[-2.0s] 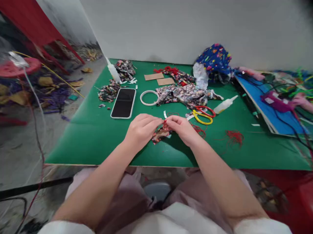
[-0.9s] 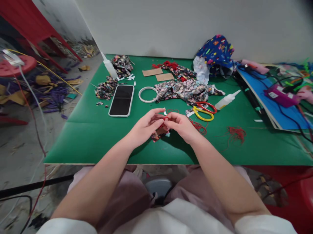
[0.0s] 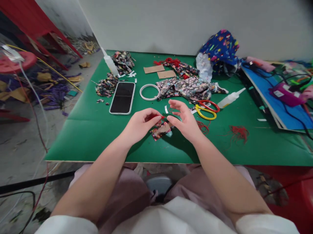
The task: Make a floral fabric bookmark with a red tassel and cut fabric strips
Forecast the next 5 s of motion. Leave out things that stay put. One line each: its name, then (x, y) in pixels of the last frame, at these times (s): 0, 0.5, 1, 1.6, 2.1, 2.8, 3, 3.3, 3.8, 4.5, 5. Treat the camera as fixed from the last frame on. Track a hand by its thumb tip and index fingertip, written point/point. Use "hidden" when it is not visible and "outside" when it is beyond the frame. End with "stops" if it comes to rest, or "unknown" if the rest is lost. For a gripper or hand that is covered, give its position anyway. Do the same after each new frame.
red tassel cord: (162, 118) (162, 118) (161, 119) (162, 119) (163, 123) (162, 124) (161, 125) (162, 125) (161, 126) (158, 133) (155, 139)
left hand: (163, 117)/(162, 119) (164, 117)/(162, 119) (165, 121)/(166, 117) (160, 119)/(161, 120) (162, 124)/(164, 124) (158, 123)/(160, 124) (157, 124)/(159, 125) (158, 126)/(161, 125) (159, 124)/(157, 130) (156, 130)/(152, 138) (152, 134)/(151, 143)
right hand: (167, 118)/(168, 103) (164, 121)/(158, 116) (165, 121)/(160, 119) (164, 123)/(160, 115) (163, 127)/(156, 122) (164, 125)/(164, 126) (164, 128)/(162, 121) (163, 121)/(157, 118) (160, 129)/(153, 120) (154, 135)/(147, 130) (154, 139)/(159, 149)

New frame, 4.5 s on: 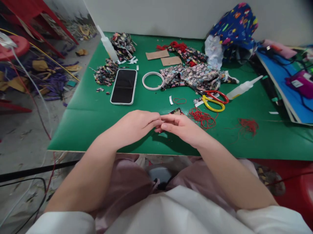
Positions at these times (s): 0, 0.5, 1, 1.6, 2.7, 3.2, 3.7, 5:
red tassel cord: (163, 124) (159, 130) (156, 126) (163, 126) (163, 125) (162, 126) (161, 126) (159, 124)
left hand: (161, 122)/(156, 130) (156, 126)/(155, 134) (163, 135)/(168, 123) (161, 128)/(168, 125) (157, 128)/(166, 124) (158, 129)/(165, 125) (156, 127)/(161, 126) (156, 128)/(158, 124)
right hand: (159, 126)/(151, 121) (159, 131)/(165, 141) (161, 129)/(160, 136) (164, 128)/(164, 134) (164, 122)/(159, 126) (160, 130)/(162, 132) (163, 128)/(165, 134) (164, 122)/(165, 126)

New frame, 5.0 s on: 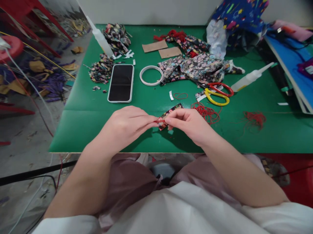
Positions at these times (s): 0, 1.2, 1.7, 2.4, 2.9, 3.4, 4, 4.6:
red tassel cord: (159, 122) (158, 123) (158, 125) (158, 125) (156, 126) (156, 127) (154, 128) (160, 125)
left hand: (156, 126)/(158, 121) (154, 126)/(153, 124) (154, 129)/(153, 131) (153, 129)/(152, 133) (150, 131)/(149, 135) (147, 133)/(146, 135) (146, 130)/(143, 135) (155, 129)/(159, 127)

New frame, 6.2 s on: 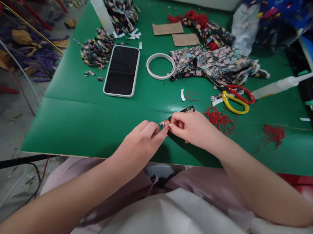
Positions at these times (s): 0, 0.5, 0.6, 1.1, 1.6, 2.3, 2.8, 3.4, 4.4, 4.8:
red tassel cord: (169, 129) (170, 128) (170, 128) (172, 126) (172, 126) (171, 126) (166, 131) (165, 128) (161, 129) (159, 130)
left hand: (156, 136)/(167, 129) (157, 136)/(167, 128) (157, 136)/(167, 128) (158, 135)/(169, 126) (158, 135)/(168, 127) (159, 134)/(167, 128) (158, 138)/(163, 133) (157, 140)/(161, 134) (154, 140)/(155, 136) (148, 139)/(150, 136)
right hand: (173, 126)/(175, 130) (172, 126)/(175, 130) (172, 126)/(176, 130) (177, 123)/(180, 129) (180, 137)/(168, 124) (186, 132)/(174, 122) (181, 134)/(169, 125) (178, 134)/(168, 125) (169, 132)/(165, 115) (172, 132)/(168, 118)

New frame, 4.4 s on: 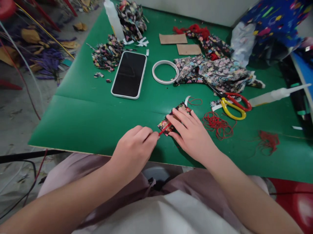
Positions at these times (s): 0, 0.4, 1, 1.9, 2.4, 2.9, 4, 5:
floral fabric-covered cardboard bookmark: (174, 118) (175, 125) (177, 125) (183, 125) (181, 127) (181, 126) (175, 132) (196, 134)
red tassel cord: (164, 130) (161, 130) (154, 131) (167, 131) (175, 138) stops
white tape roll: (165, 72) (165, 72) (165, 72) (165, 72) (166, 71) (165, 71) (181, 73) (212, 110)
left hand: (157, 140)/(158, 136) (151, 139)/(152, 136) (147, 138)/(146, 139) (160, 128)/(162, 128) (158, 78)/(163, 77) (156, 78)/(158, 78) (185, 93)/(183, 84) (216, 136)/(217, 128)
right hand: (171, 133)/(168, 117) (174, 133)/(170, 120) (173, 137)/(162, 130) (173, 138)/(162, 129) (171, 137)/(161, 129) (168, 140)/(162, 130) (173, 137)/(166, 124) (218, 121)/(232, 86)

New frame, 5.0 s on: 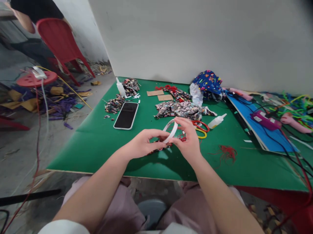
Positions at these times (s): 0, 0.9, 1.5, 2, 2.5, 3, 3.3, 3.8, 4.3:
white tape roll: (170, 132) (168, 125) (175, 129) (174, 129) (173, 130) (170, 125) (158, 117) (165, 130) (161, 128)
left hand: (168, 145)/(172, 141) (161, 125)/(165, 122) (167, 134)/(173, 136) (162, 137)/(172, 121) (163, 131)/(163, 117) (158, 127)/(160, 121) (159, 128)/(159, 118) (168, 139)/(170, 134) (166, 138)/(169, 134)
right hand: (169, 137)/(173, 120) (171, 137)/(173, 132) (182, 126)/(182, 131) (183, 122)/(181, 124) (183, 124)/(180, 126) (187, 124)/(182, 124) (181, 126)/(183, 118) (172, 135)/(175, 131) (171, 136)/(171, 131)

